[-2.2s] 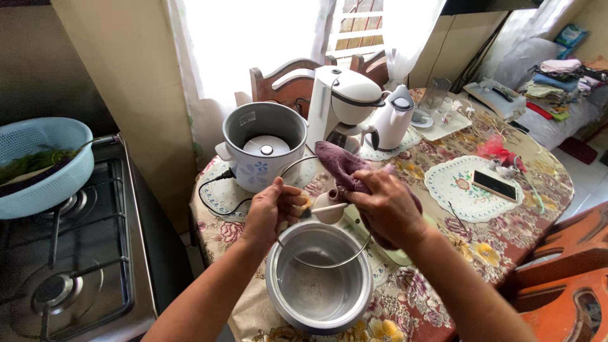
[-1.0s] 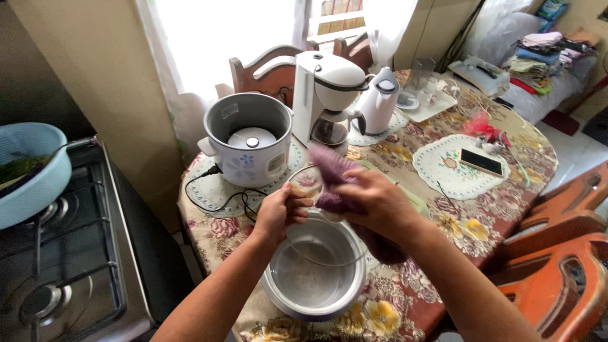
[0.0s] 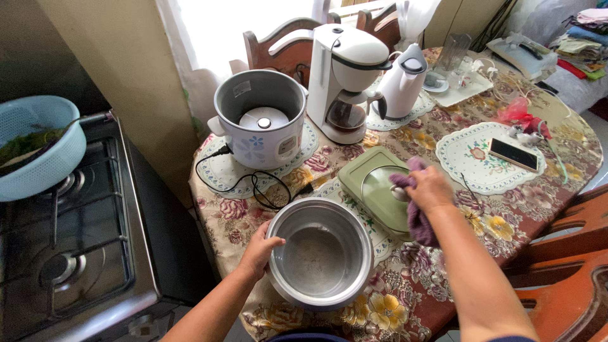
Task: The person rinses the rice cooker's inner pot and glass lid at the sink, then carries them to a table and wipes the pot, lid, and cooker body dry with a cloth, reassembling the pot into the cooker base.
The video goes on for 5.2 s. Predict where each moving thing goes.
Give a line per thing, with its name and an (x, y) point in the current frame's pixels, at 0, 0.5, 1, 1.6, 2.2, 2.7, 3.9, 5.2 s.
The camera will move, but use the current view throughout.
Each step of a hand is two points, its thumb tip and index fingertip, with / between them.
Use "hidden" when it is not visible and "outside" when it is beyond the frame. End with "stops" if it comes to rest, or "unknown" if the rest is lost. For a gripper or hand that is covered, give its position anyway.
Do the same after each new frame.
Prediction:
glass lid with white knob: (395, 198) (408, 218) stops
metal rice cooker inner pot: (319, 253) (345, 259) (318, 238) (309, 188) (306, 206) (316, 192) (339, 200) (336, 198)
purple cloth: (416, 201) (314, 199) (341, 207) (342, 178) (339, 174) (355, 172) (329, 175) (325, 171)
left hand: (282, 241)/(280, 223) (302, 225)/(309, 204) (279, 229)/(281, 193) (280, 176)/(274, 177) (290, 182)/(286, 182) (279, 185)/(294, 137) (299, 200)/(297, 165) (290, 192)/(302, 159)
right hand: (406, 189)/(411, 174) (330, 222)/(300, 189) (342, 193)/(342, 165) (353, 165)/(364, 140) (352, 158)/(350, 138) (366, 164)/(370, 138) (310, 203)/(342, 165) (332, 199)/(333, 171)

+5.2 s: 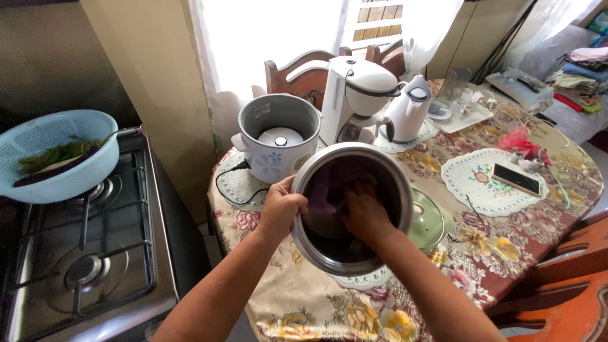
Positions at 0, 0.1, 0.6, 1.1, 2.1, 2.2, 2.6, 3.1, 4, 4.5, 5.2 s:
metal rice cooker inner pot: (351, 209) (356, 209) (354, 213) (353, 215) (345, 262) (346, 259) (335, 239) (348, 232) (349, 213) (332, 222) (330, 224)
purple cloth: (337, 188) (342, 185) (355, 195) (347, 211) (346, 214) (356, 196) (351, 192) (361, 225) (355, 215) (380, 218) (366, 229)
left hand: (307, 205)/(318, 176) (311, 205)/(322, 174) (316, 196)/(326, 171) (318, 207)/(330, 177) (324, 235)/(325, 232) (321, 230)/(321, 230) (311, 199)/(328, 218) (327, 213)/(326, 232) (323, 216)/(322, 225) (277, 205)/(297, 207) (280, 204)/(304, 209)
right hand: (344, 215)/(345, 189) (341, 218)/(333, 193) (346, 207)/(335, 195) (324, 230)/(321, 222) (358, 230)/(348, 216) (369, 188)/(361, 175) (349, 228)/(345, 207) (352, 215)/(360, 189) (350, 202)/(352, 176) (391, 202)/(382, 193) (349, 221)/(333, 208)

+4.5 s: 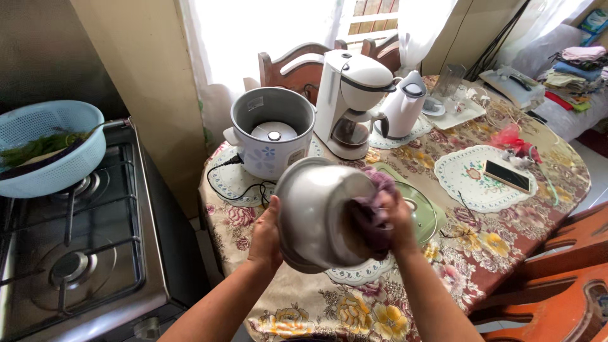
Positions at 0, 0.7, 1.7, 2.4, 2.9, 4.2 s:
metal rice cooker inner pot: (326, 216) (324, 218) (329, 214) (319, 199) (312, 216) (348, 236)
purple cloth: (374, 211) (360, 223) (349, 211) (336, 212) (395, 207) (446, 237)
left hand: (271, 199)/(291, 200) (273, 197)/(299, 203) (294, 192)/(317, 195) (256, 192)/(285, 187) (254, 196)/(288, 195) (284, 204)/(304, 197)
right hand: (385, 196)/(376, 187) (344, 215)/(328, 201) (324, 206)/(336, 170) (339, 275)/(318, 260) (383, 233)/(372, 215) (410, 208)/(403, 198)

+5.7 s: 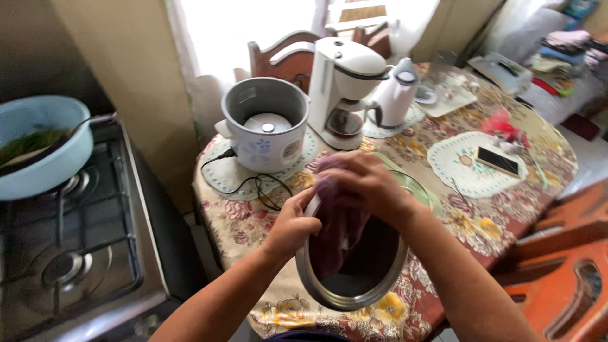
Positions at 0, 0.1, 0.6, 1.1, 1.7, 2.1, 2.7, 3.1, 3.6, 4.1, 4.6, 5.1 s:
metal rice cooker inner pot: (351, 245) (348, 228) (342, 221) (345, 198) (343, 185) (331, 198) (315, 162) (337, 194) (336, 222) (329, 230) (334, 228) (334, 236)
purple cloth: (337, 214) (354, 193) (349, 215) (377, 205) (379, 182) (361, 187) (340, 189) (334, 184) (316, 237) (330, 237) (318, 242) (351, 219)
left hand: (319, 226)/(335, 190) (313, 224)/(325, 182) (335, 211)/(331, 197) (310, 187)/(301, 187) (317, 176)/(317, 158) (302, 194)/(324, 159) (284, 173)/(283, 146) (303, 197)/(300, 172) (305, 215)/(312, 191) (312, 208)/(307, 177) (333, 197)/(342, 178) (337, 193)/(344, 179)
right hand: (338, 200)/(328, 175) (365, 178)/(359, 161) (354, 213)/(345, 189) (392, 183)/(396, 156) (390, 169)/(398, 143) (366, 180)/(363, 155) (363, 187)/(370, 176) (332, 189)/(347, 159) (303, 242)/(295, 226) (333, 228)/(342, 207) (314, 203)/(314, 195) (323, 228)/(316, 217)

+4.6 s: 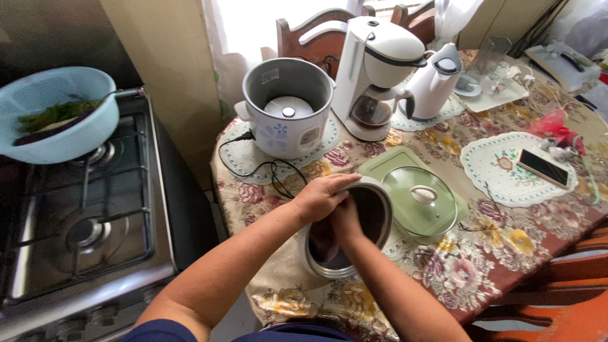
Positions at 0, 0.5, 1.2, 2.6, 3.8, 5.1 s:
purple cloth: (328, 237) (365, 218) (336, 217) (362, 255) (365, 215) (375, 219)
left hand: (347, 194)/(359, 175) (352, 190)/(361, 176) (339, 183)/(348, 169) (352, 189)/(361, 173) (339, 222)/(354, 198) (312, 212)/(331, 189)
right hand: (328, 196)/(328, 187) (334, 223)/(328, 211) (352, 196)/(342, 194) (363, 251)/(369, 236) (382, 213)/(380, 193) (378, 213)/(380, 197)

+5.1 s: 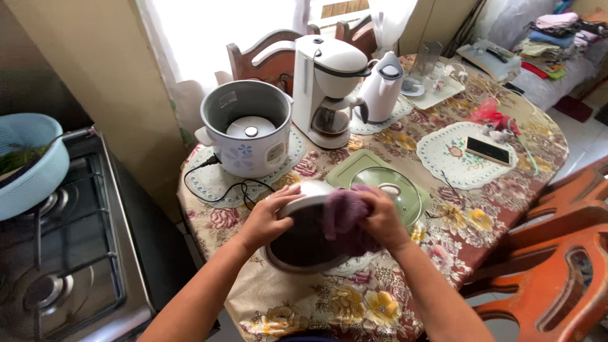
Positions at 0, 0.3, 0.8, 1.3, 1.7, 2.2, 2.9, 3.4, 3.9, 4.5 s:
metal rice cooker inner pot: (312, 228) (314, 220) (300, 211) (292, 223) (307, 212) (303, 200) (304, 210) (298, 197) (285, 197) (280, 204)
purple cloth: (349, 219) (327, 214) (329, 249) (318, 258) (313, 219) (302, 193) (306, 206) (348, 183) (310, 197) (324, 193)
left hand: (288, 222)/(303, 196) (294, 213)/(311, 191) (275, 202)/(268, 193) (282, 203)/(289, 196) (292, 202)/(309, 208) (284, 196)/(300, 205) (293, 199)/(301, 210) (253, 191)/(268, 192) (232, 182)/(260, 179) (232, 183)/(259, 178)
right hand: (351, 212)/(350, 197) (336, 211)/(336, 191) (342, 239)/(342, 231) (335, 252)/(330, 231) (312, 233)/(304, 211) (286, 234)/(295, 190) (298, 216)/(306, 189) (352, 167)/(335, 165) (317, 232)/(323, 195) (327, 199)/(325, 182)

